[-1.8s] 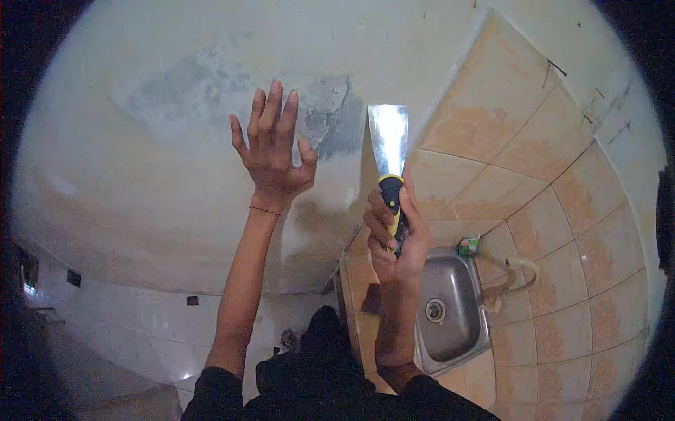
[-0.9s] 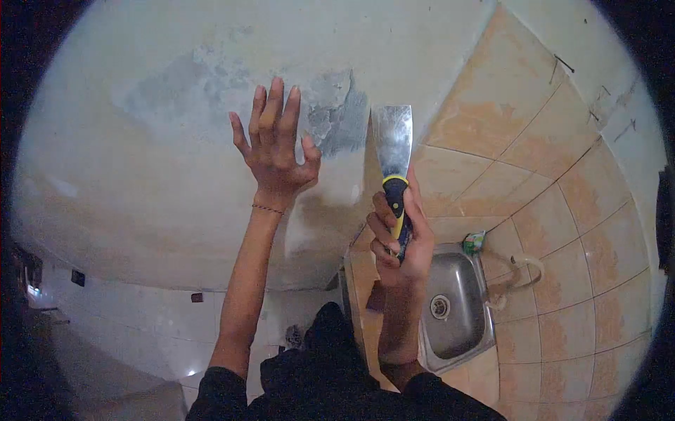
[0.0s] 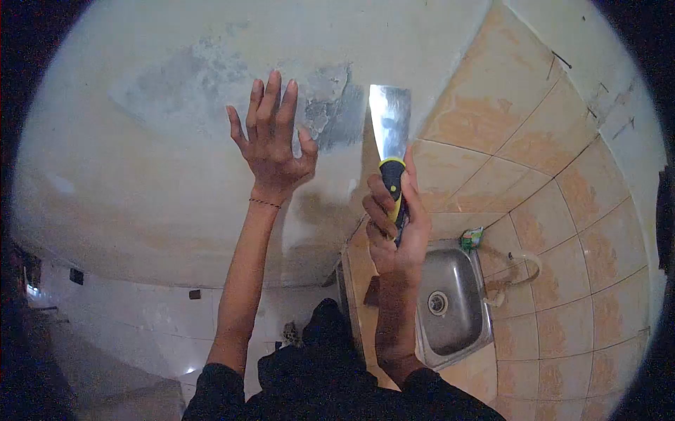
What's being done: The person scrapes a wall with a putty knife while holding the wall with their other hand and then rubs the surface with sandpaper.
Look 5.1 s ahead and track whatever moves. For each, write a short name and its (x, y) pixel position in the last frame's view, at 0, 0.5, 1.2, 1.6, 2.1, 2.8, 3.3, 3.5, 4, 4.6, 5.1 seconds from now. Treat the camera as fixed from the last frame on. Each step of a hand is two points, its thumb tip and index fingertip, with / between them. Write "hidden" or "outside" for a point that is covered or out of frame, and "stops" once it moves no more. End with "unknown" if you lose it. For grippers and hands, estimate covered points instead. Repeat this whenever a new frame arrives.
putty knife with black and yellow handle: (391, 159) (400, 171) (400, 171) (383, 168) (391, 162) (392, 169) (392, 159) (393, 160) (403, 192) (389, 162) (382, 192)
right hand: (415, 176)/(402, 145) (416, 191)/(409, 158) (409, 194)/(395, 177) (401, 184)/(393, 155) (411, 178)/(400, 151) (413, 186)/(402, 156) (414, 177)/(400, 149) (413, 178)/(401, 149) (399, 212)/(409, 180) (381, 193)/(379, 153) (374, 223)/(379, 182)

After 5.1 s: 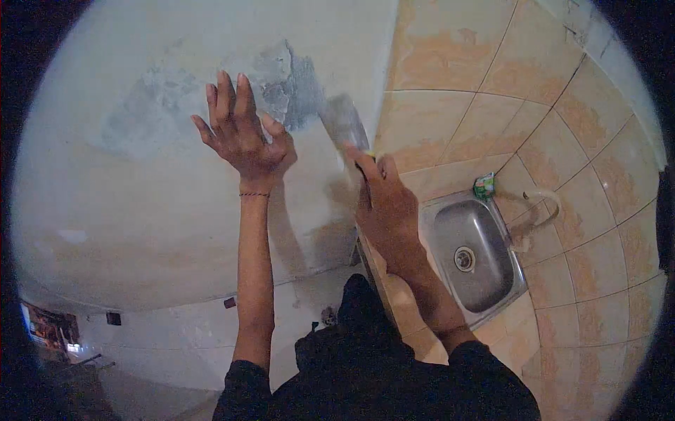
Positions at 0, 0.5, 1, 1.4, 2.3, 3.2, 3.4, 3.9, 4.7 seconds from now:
putty knife with black and yellow handle: (362, 154) (346, 169) (347, 157) (348, 155) (346, 158) (345, 159) (345, 159) (346, 162) (363, 164)
right hand: (363, 187)/(355, 144) (370, 173)/(346, 149) (371, 161)/(347, 138) (371, 161)/(346, 138) (368, 163)/(346, 148) (367, 168)/(346, 148) (368, 167)/(345, 148) (367, 167)/(348, 159) (386, 172)/(368, 145)

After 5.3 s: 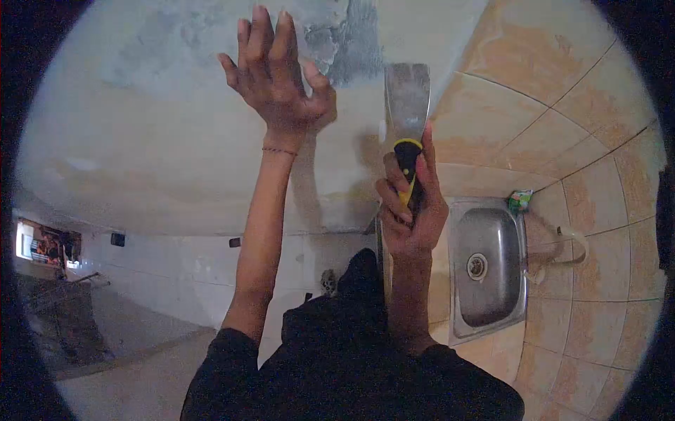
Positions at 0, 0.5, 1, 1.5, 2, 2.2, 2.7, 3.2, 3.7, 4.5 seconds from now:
putty knife with black and yellow handle: (407, 139) (409, 140) (408, 139) (407, 140) (407, 135) (411, 135) (410, 135) (408, 135) (402, 150) (370, 127)
right hand: (428, 158)/(424, 121) (429, 158)/(424, 122) (428, 155)/(422, 120) (427, 160)/(421, 125) (427, 157)/(423, 121) (431, 156)/(427, 119) (432, 155)/(426, 119) (432, 156)/(421, 119) (396, 173)/(395, 141) (399, 147)/(376, 109)

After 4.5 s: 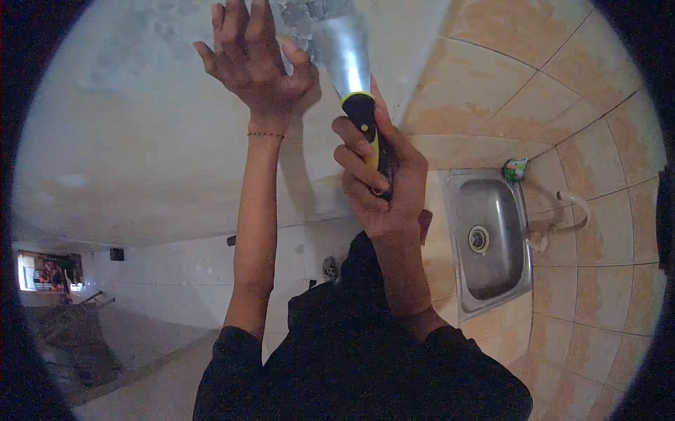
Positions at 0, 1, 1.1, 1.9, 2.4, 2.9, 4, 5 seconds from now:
putty knife with black and yellow handle: (358, 96) (360, 97) (358, 95) (359, 86) (363, 94) (366, 95) (365, 94) (373, 100)
right hand: (390, 113)/(362, 78) (388, 115)/(372, 115) (389, 111)/(372, 112) (386, 105)/(366, 95) (390, 112)/(377, 117) (399, 110)/(383, 120) (398, 110)/(379, 116) (400, 119)/(395, 137)

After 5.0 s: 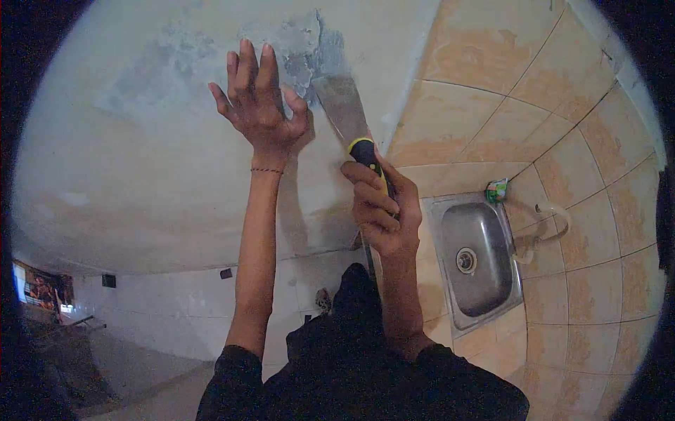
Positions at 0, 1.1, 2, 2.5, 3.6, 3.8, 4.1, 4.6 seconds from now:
putty knife with black and yellow handle: (360, 140) (357, 135) (355, 144) (376, 136) (371, 137) (374, 143) (375, 131) (373, 140)
right hand: (383, 155)/(379, 171) (384, 146)/(367, 145) (382, 152)/(360, 142) (401, 148)/(386, 120) (391, 150)/(379, 126) (391, 154)/(384, 133) (393, 147)/(384, 121) (390, 152)/(383, 125)

